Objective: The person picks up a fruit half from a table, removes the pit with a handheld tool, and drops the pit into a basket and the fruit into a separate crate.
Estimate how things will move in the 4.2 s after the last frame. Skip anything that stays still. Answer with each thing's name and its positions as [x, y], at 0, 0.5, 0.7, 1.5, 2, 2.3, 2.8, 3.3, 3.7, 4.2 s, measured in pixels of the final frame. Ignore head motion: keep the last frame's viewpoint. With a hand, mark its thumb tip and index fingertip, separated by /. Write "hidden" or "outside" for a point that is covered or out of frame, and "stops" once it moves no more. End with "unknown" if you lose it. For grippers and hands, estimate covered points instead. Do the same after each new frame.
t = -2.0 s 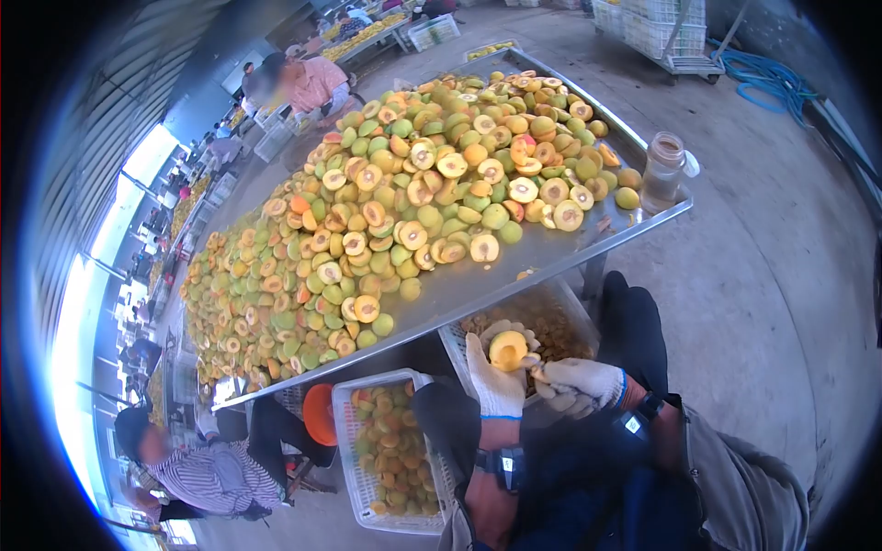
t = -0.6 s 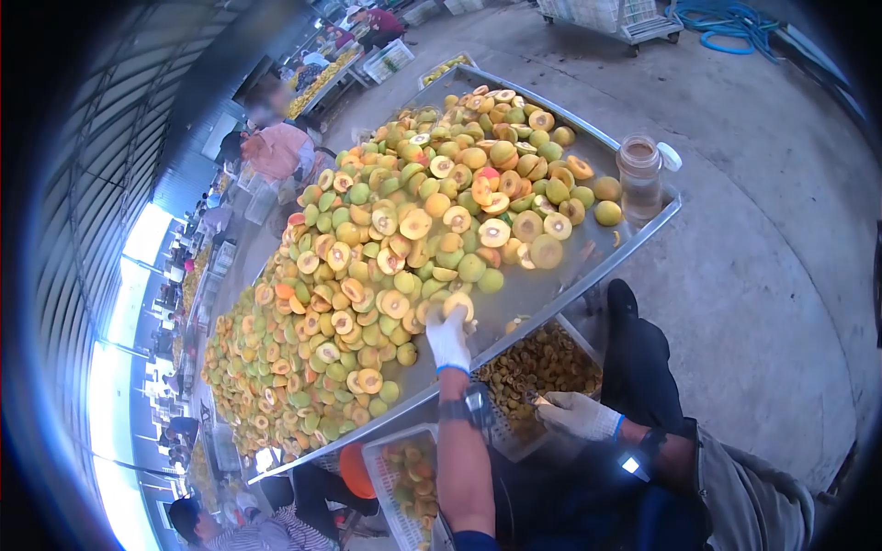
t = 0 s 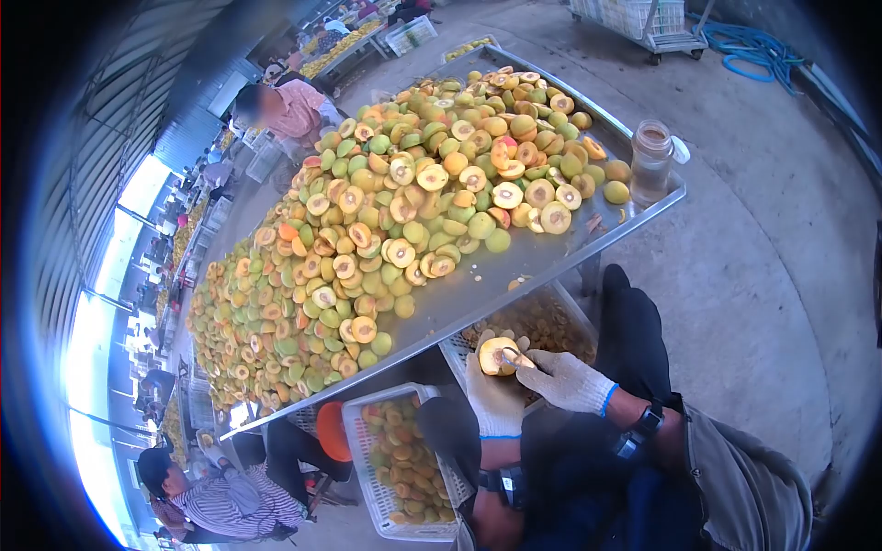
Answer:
metal pitting tool: [518, 360] [512, 371] [511, 371] [512, 389] [514, 399] [519, 401] [525, 398] [528, 394] [532, 391] [524, 381]
yellow peach half: [498, 355] [496, 368] [495, 368] [495, 382] [501, 390] [506, 391] [515, 388] [519, 384] [526, 384] [513, 376]
left hand: [469, 354]/[491, 334] [468, 363]/[491, 344] [464, 365]/[490, 346] [458, 367]/[496, 359] [463, 360]/[512, 370] [472, 359]/[519, 373] [484, 358]/[527, 373] [485, 358]/[528, 368] [499, 354]/[537, 363] [481, 354]/[507, 353]
right hand: [519, 370]/[523, 372] [512, 382]/[520, 379] [511, 382]/[518, 378] [511, 400]/[518, 389] [514, 411]/[521, 427] [514, 405]/[526, 429] [521, 406]/[537, 427] [526, 401]/[538, 422] [536, 395]/[548, 414] [525, 388]/[527, 402]

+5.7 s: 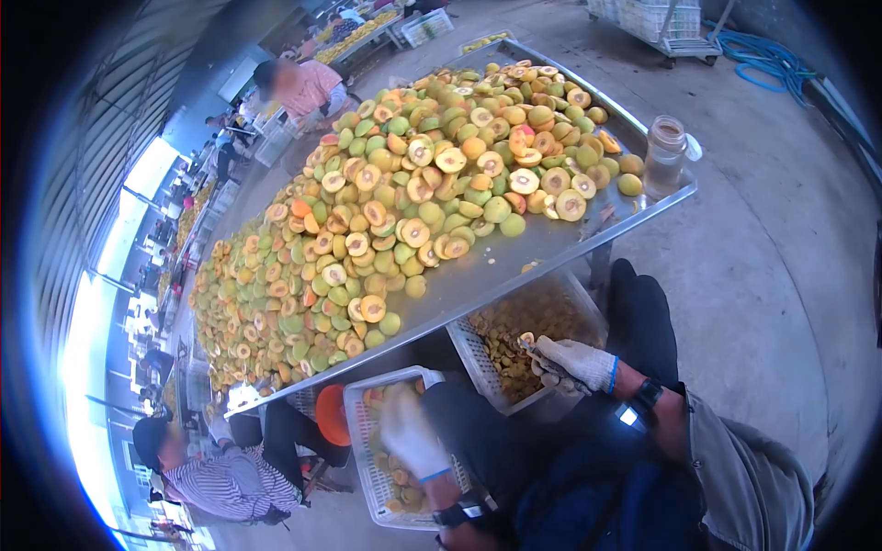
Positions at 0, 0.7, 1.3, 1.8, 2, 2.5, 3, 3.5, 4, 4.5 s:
metal pitting tool: [532, 347] [546, 353] [552, 316] [546, 330] [538, 343] [526, 347] [523, 349] [521, 355] [522, 355] [528, 363]
yellow peach half: [455, 248] [455, 248] [458, 243] [474, 280] [484, 315] [509, 340] [507, 341] [507, 345] [511, 340] [514, 350]
left hand: [410, 398]/[405, 386] [527, 339]/[531, 326] [460, 245]/[449, 238] [477, 281]/[476, 275] [482, 311]/[491, 296] [480, 336]/[501, 315] [479, 331]/[501, 314] [472, 332]/[506, 323] [481, 316]/[517, 318] [481, 327]/[522, 331]
right hand: [535, 337]/[542, 375] [558, 339]/[552, 376] [559, 321]/[556, 347] [548, 338]/[547, 360] [540, 352]/[538, 356] [528, 361]/[535, 348] [522, 363]/[529, 337] [521, 367]/[524, 331] [523, 366]/[531, 343] [528, 375]/[532, 385]

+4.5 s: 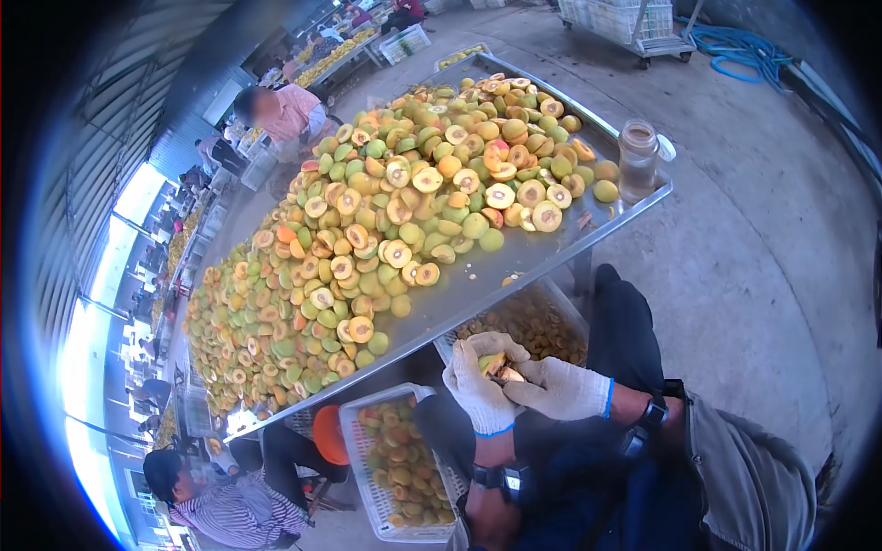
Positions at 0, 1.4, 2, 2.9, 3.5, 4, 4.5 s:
metal pitting tool: [507, 375] [512, 381] [517, 376] [521, 373] [528, 359] [513, 369] [530, 360]
yellow peach half: [492, 364] [506, 368] [512, 370] [511, 365] [441, 373] hidden hidden
peach pit: hidden hidden hidden hidden [517, 351] [501, 365] [487, 356]
left hand: [458, 343]/[499, 344] [462, 337]/[507, 348] [477, 342]/[517, 355] [475, 338]/[508, 347] [415, 354]/[428, 353] [476, 373]/[463, 360] [486, 355]/[480, 349]
right hand: [507, 386]/[513, 396] [515, 386]/[533, 406] [524, 378]/[542, 403] [521, 383]/[522, 384] [529, 372]/[542, 363] [522, 383]/[531, 373] [533, 374]/[546, 369]

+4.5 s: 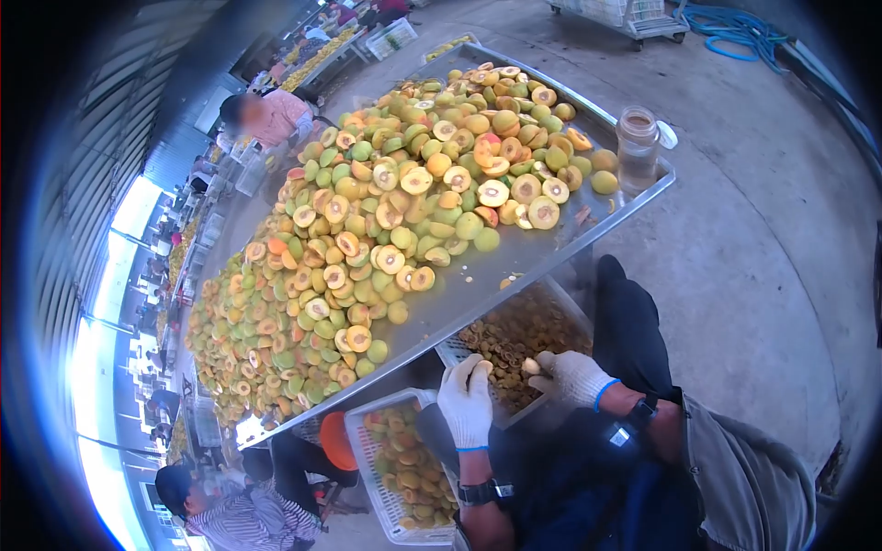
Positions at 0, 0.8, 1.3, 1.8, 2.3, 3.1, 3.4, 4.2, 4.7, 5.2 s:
metal pitting tool: [531, 366] [532, 346] [518, 356] [501, 365] [500, 370] [514, 363] [518, 362] [518, 368] [515, 373] [516, 382]
yellow peach half: [422, 278] [429, 271] [459, 348] [480, 365] [484, 368] [492, 359] [498, 359] [498, 367] [500, 368] [498, 374]
left hand: [483, 366]/[477, 359] [434, 265]/[420, 278] [453, 343]/[465, 327] [452, 358]/[474, 338] [452, 362]/[479, 347] [479, 376]/[479, 335] [486, 381]/[482, 337] [461, 358]/[481, 345] [457, 353]/[489, 341] [453, 348]/[495, 353]
right hand: [534, 382]/[548, 375] [532, 357]/[543, 355] [527, 372]/[530, 365] [504, 380]/[509, 364] [504, 381]/[505, 353] [517, 379]/[533, 373] [519, 378]/[537, 371] [518, 382]/[531, 368] [514, 386]/[529, 367] [517, 398]/[521, 381]

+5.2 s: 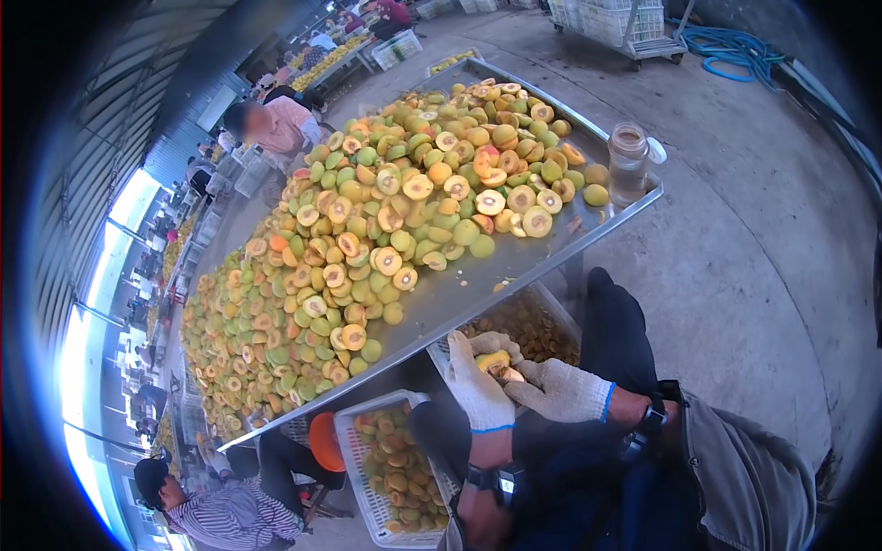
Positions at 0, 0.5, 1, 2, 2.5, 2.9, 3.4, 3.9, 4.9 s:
metal pitting tool: [509, 375] [512, 378] [506, 385] [517, 358] [522, 365] [528, 355] [525, 357] [530, 341] [510, 345]
yellow-green peach half: [393, 313] [393, 313] [393, 313] [393, 313] [393, 313] [393, 313] [393, 313] [386, 312] [488, 341]
left hand: [450, 338]/[489, 345] [466, 346]/[508, 364] [452, 341]/[491, 362] [376, 420]/[368, 414] [508, 359]/[507, 353] [517, 352]/[510, 335] [504, 343]/[507, 331] [398, 306]/[387, 308] [461, 331]/[483, 317]
right hand: [509, 388]/[513, 375] [512, 384]/[519, 403] [516, 389]/[536, 411] [517, 368]/[525, 367] [524, 373]/[532, 367] [526, 364]/[535, 362] [528, 366]/[538, 362] [530, 350]/[533, 353] [513, 357]/[518, 360]

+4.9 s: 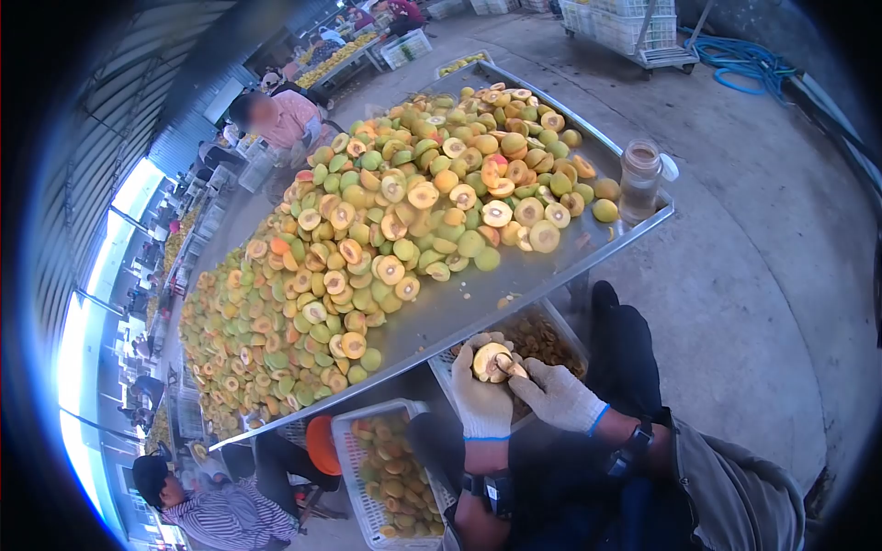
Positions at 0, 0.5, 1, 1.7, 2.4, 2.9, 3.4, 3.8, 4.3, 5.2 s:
metal pitting tool: [513, 366] [510, 379] [511, 388] [507, 406] [514, 379] [517, 380] [527, 377] [529, 376] [527, 370] [523, 358]
yellow-green peach half: [491, 362] [496, 369] [500, 373] [503, 397] [437, 396] hidden hidden hidden hidden hidden
yellow peach half: [390, 270] [390, 270] [390, 270] [390, 270] [390, 270] [390, 270] [390, 270] [390, 270] [390, 270] [437, 319]
left hand: [464, 352]/[487, 337] [464, 350]/[493, 342] [478, 354]/[503, 355] [493, 377]/[515, 395] [437, 382]/[438, 378] [361, 446]/[358, 443] [524, 374]/[505, 360] [515, 369]/[509, 361] [436, 337]/[437, 343] [443, 318]/[445, 315]
right hand: [516, 380]/[520, 382] [511, 392]/[517, 373] [510, 399]/[511, 397] [513, 410]/[528, 435] [515, 384]/[528, 413] [514, 390]/[527, 385] [524, 390]/[538, 385] [528, 386]/[543, 383] [525, 380]/[539, 379] [520, 366]/[529, 374]

